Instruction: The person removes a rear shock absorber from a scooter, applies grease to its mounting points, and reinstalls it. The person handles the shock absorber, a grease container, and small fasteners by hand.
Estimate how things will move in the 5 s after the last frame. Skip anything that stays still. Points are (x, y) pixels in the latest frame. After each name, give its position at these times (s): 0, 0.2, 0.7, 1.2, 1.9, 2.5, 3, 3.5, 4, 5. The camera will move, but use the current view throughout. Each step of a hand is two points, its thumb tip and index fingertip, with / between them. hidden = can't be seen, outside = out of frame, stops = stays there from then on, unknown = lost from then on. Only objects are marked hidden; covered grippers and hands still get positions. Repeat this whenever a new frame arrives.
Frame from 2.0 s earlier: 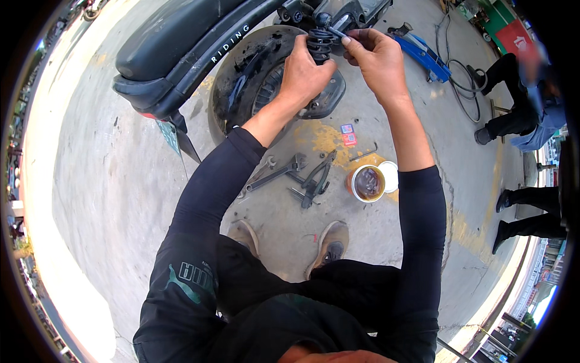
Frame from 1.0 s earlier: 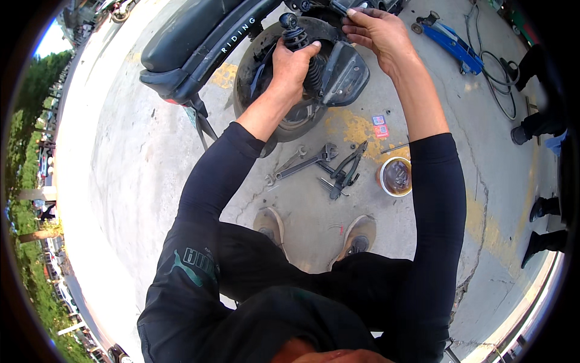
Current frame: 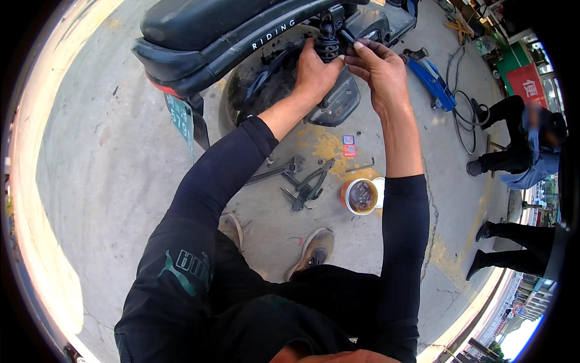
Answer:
black coil-spring shock absorber: (327, 53) (327, 53) (327, 61) (326, 58) (327, 53) (323, 65) (322, 59) (337, 84) (391, 44) (403, 129)
long steel mounting bolt: (349, 38) (348, 41) (339, 36) (339, 35) (350, 42) (367, 53) (379, 62) (387, 75) hidden hidden
left hand: (343, 58)/(326, 42) (339, 53)/(328, 43) (321, 37)/(328, 42) (329, 36)/(323, 39) (330, 35)/(323, 32) (323, 33)/(324, 25) (312, 32)/(332, 42) (334, 59)/(345, 58) (398, 15)/(406, 8) (415, 116)/(418, 128)
right hand: (356, 43)/(354, 42) (356, 44)/(354, 42) (347, 39)/(347, 37) (346, 38)/(348, 36) (357, 37)/(353, 37) (337, 28)/(331, 32) (382, 50)/(376, 54) (389, 66)/(385, 69) (400, 73)/(394, 69) (433, 64)/(428, 66)

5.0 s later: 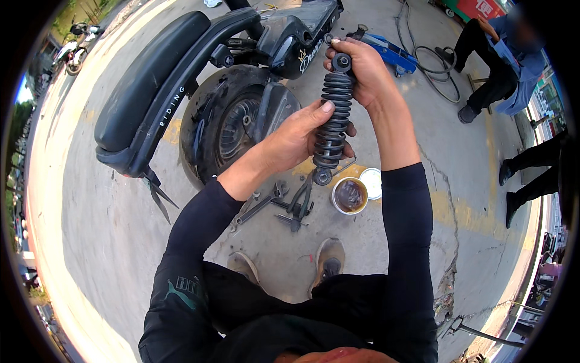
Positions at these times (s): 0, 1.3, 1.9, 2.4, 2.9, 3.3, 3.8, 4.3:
black coil-spring shock absorber: (333, 118) (280, 81) (275, 79) (276, 83) (281, 86) (279, 86) (282, 90) (288, 123)
long steel mounting bolt: hidden (336, 89) (335, 92) (335, 61) (307, 53) (303, 60) (306, 76) (318, 96)
short dark mounting bolt: hidden (271, 37) (265, 34) (259, 34) (257, 36) (254, 37) (268, 44) hidden
left hand: (329, 102)/(348, 110) (305, 82)/(296, 64) (297, 78)/(291, 63) (293, 77)/(289, 62) (296, 71)/(293, 59) (292, 69)/(289, 60) (300, 79)/(293, 72) (308, 88)/(301, 81)
right hand: (337, 38)/(334, 43) (318, 72)/(319, 78) (310, 72)/(309, 82) (338, 48)/(328, 42) (312, 45)/(314, 39) (307, 54)/(309, 49) (308, 75)/(301, 73) (321, 98)/(319, 92)

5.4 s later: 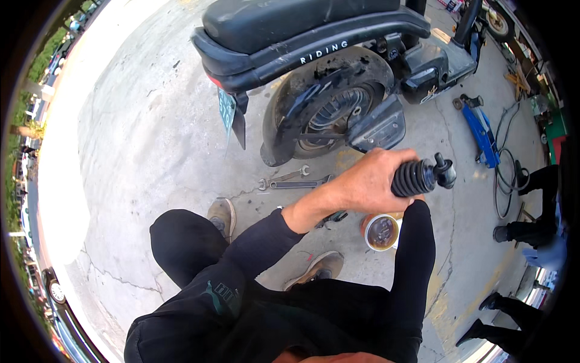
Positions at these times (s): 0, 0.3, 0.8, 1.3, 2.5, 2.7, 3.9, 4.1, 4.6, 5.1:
black coil-spring shock absorber: (415, 178) (411, 212) (396, 200) (384, 191) (388, 191) (390, 186) (375, 194) (373, 196) (381, 182) (393, 126)
short dark mounting bolt: (441, 163) (425, 189) hidden hidden hidden hidden hidden (396, 186) (402, 170) (391, 179)
left hand: (411, 200)/(417, 174) (392, 230)/(409, 205) (376, 203)/(394, 179) (375, 201)/(387, 179) (371, 206)/(382, 182) (371, 207)/(383, 182) (376, 210)/(392, 182) (374, 217)/(381, 202) (390, 201)/(389, 181) (410, 145)/(410, 126)
right hand: (388, 159)/(395, 156) (437, 154)/(438, 157) (430, 168)/(442, 167) (409, 144)/(432, 142) (339, 48)/(340, 12) (338, 48)/(344, 12) (316, 87)/(325, 66) (351, 88)/(360, 71) (421, 186)/(419, 169) (443, 135)/(432, 122)

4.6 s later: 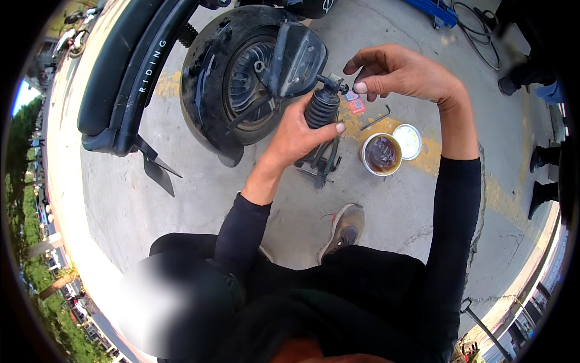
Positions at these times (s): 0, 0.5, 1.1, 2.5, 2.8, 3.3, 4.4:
black coil-spring shock absorber: (321, 113) (265, 58) (234, 126) (246, 58) (255, 58) (250, 53) (255, 40)
short dark mounting bolt: (337, 85) (350, 101) (355, 109) (348, 108) stops
left hand: (342, 125)/(332, 106) (300, 59)/(288, 42) (265, 125)/(251, 117) (253, 40)/(252, 38) (252, 37)/(261, 29) (240, 37)/(257, 26) (260, 25)/(262, 21)
right hand: (355, 89)/(351, 72) (310, 20)/(300, 20) (356, 111)/(365, 111) outside outside outside outside

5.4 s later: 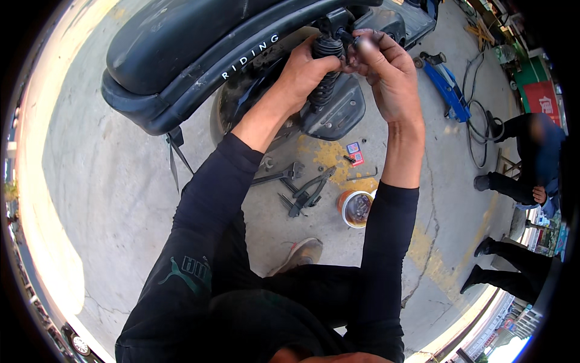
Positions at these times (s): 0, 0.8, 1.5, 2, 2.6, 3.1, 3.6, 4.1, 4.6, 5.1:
black coil-spring shock absorber: (325, 68) (327, 65) (328, 63) (333, 61) (328, 74) (322, 94) (315, 75) (315, 91) (312, 93) hidden
short dark mounting bolt: (348, 159) (348, 159) (348, 159) (348, 159) (348, 159) (348, 159) (348, 156) (349, 126) (324, 112) hidden
left hand: (340, 61)/(345, 50) (340, 60)/(342, 48) (345, 63)/(342, 47) (351, 66)/(347, 49) (343, 60)/(347, 56) (339, 56)/(337, 49) (309, 86)/(296, 68) (327, 81)/(322, 83) (332, 80)/(325, 80) (340, 83)/(335, 81)
right hand: (368, 43)/(354, 33) (377, 38)/(361, 31) (356, 37)/(357, 39) (350, 42)/(357, 36) (361, 53)/(369, 46) (368, 158)/(372, 147) (348, 162)/(352, 156) (344, 128)/(349, 120) (320, 110)/(327, 105) (325, 107)/(327, 105)

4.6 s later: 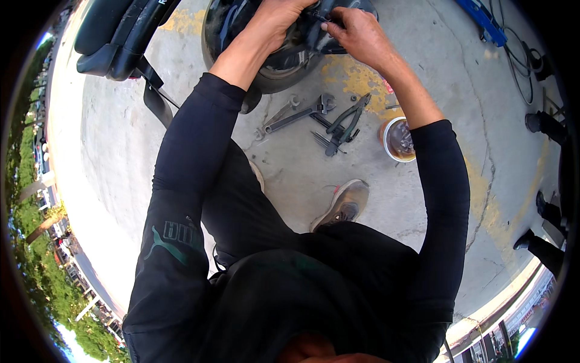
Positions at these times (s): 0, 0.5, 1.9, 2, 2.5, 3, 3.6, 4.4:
black coil-spring shock absorber: (306, 7) hidden outside outside outside outside outside (324, 1)
left hand: outside outside (321, 24)/(328, 24) (319, 22)/(327, 24) (318, 20)/(330, 21) (324, 21)/(331, 16) (317, 26)/(326, 21) (316, 26)/(326, 19)
right hand: (325, 24)/(332, 20) (327, 19)/(330, 17) (336, 24)/(353, 27) (337, 26)/(352, 27) (342, 25)/(356, 26) (340, 23)/(352, 25) (337, 22)/(352, 24) (335, 25)/(347, 25)

